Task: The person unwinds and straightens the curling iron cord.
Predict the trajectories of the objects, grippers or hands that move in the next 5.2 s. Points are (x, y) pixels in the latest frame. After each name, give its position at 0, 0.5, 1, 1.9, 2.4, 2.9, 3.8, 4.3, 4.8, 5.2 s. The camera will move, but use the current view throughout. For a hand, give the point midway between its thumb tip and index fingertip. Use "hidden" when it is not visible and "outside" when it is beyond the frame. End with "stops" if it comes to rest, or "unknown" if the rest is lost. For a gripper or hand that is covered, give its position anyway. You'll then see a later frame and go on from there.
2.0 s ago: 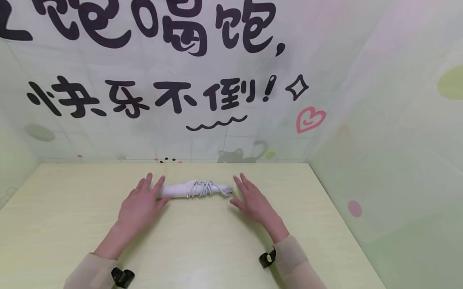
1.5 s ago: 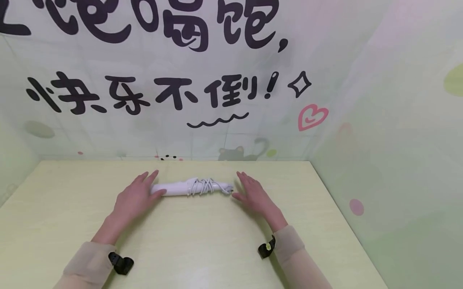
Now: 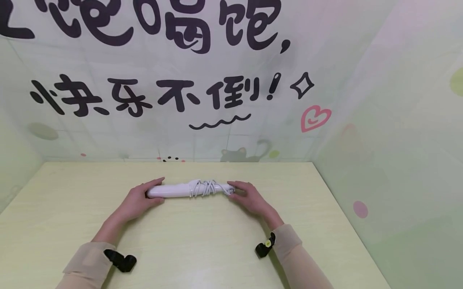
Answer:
right hand: (222, 189) (224, 191) (227, 194) (232, 196) (234, 192) (235, 192) (235, 194) (233, 193) stops

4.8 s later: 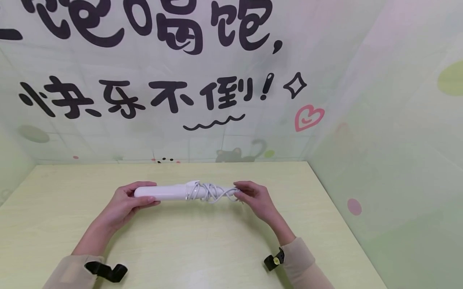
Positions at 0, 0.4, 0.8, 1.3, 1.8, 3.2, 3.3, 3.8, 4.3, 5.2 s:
white curling iron with cord: (185, 192) (186, 193) (185, 194) (182, 193) (178, 191) (168, 188) stops
left hand: (151, 192) (151, 193) (150, 193) (148, 193) (142, 192) (129, 189) stops
right hand: (228, 189) (226, 191) (227, 194) (232, 197) (240, 198) (258, 190) (258, 192) (256, 194) (250, 192) (223, 188)

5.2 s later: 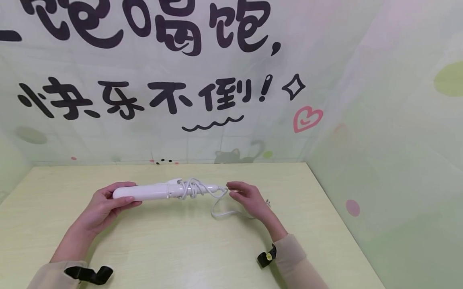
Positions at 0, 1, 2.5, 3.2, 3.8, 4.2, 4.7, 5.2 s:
right hand: (223, 189) (228, 192) (242, 191) (234, 189) (223, 197) (221, 201) (228, 200) (241, 192)

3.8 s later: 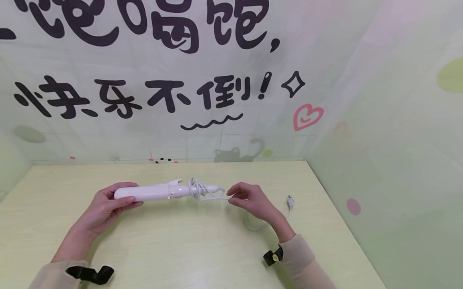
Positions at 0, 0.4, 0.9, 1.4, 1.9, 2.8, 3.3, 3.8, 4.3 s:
white curling iron with cord: (169, 191) (169, 191) (165, 189) (161, 192) (162, 192) (164, 193) (165, 192) (162, 192) (159, 191)
left hand: (130, 192) (130, 192) (125, 191) (121, 193) (122, 193) (125, 194) (125, 193) (122, 194) (119, 193)
right hand: (223, 197) (220, 200) (227, 199) (240, 191) (242, 191) (224, 188) (218, 193) (224, 193) (234, 187)

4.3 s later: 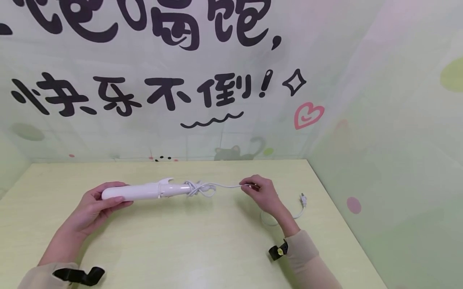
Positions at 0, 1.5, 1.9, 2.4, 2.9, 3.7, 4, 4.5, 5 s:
white curling iron with cord: (159, 190) (151, 187) (152, 187) (153, 190) (152, 187) (148, 188) (145, 187) stops
left hand: (119, 192) (108, 190) (109, 190) (110, 192) (110, 191) (106, 190) (103, 190) stops
right hand: (234, 186) (243, 187) (232, 184) (217, 181) (210, 184) (216, 197) (225, 191) (237, 185) (237, 188)

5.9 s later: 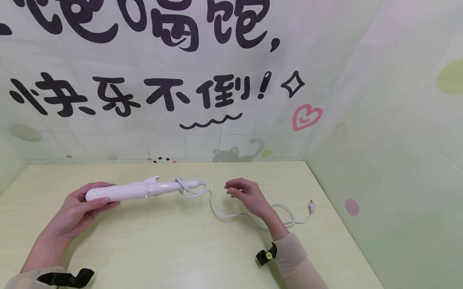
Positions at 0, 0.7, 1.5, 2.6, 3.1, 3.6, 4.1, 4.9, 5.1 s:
white curling iron with cord: (146, 189) (148, 190) (147, 190) (140, 195) (132, 189) (128, 186) (132, 187) stops
left hand: (103, 193) (106, 192) (104, 191) (97, 195) (87, 192) (83, 190) (86, 190) stops
right hand: (221, 188) (203, 188) (212, 198) (233, 183) (240, 181) (237, 187) (225, 188) (189, 197) (191, 200)

